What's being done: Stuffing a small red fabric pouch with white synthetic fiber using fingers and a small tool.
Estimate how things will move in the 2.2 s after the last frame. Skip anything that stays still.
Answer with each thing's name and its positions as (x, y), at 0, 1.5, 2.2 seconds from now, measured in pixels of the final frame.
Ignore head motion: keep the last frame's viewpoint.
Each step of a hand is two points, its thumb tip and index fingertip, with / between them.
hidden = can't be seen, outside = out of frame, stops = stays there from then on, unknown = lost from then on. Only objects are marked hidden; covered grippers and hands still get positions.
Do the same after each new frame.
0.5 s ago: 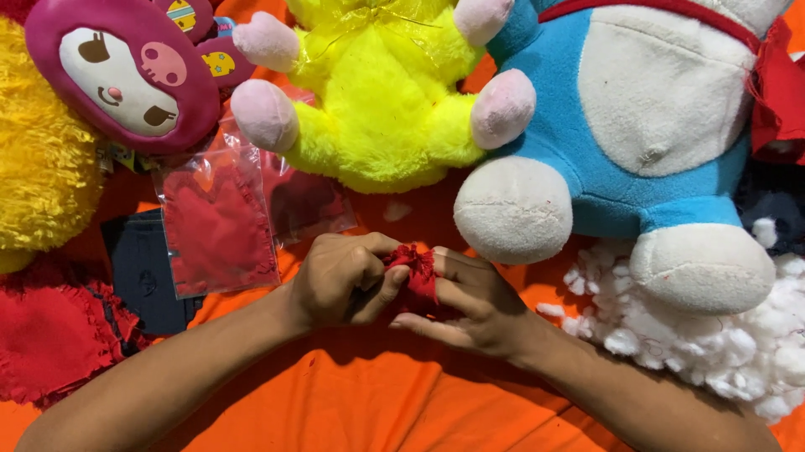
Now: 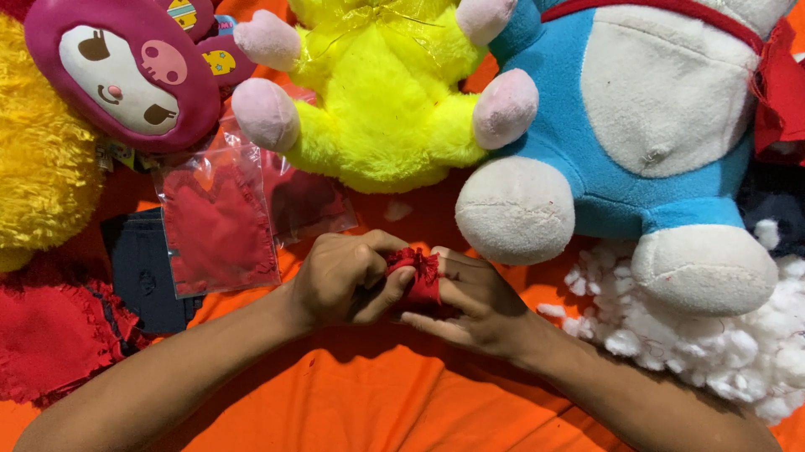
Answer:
small red fabric pouch: (418, 280) (409, 258) (416, 256)
left hand: (408, 266)/(368, 286) (372, 281)/(374, 259) (408, 288)/(412, 275)
right hand: (399, 307)/(406, 291) (411, 290)/(425, 274) (413, 309)/(416, 274)

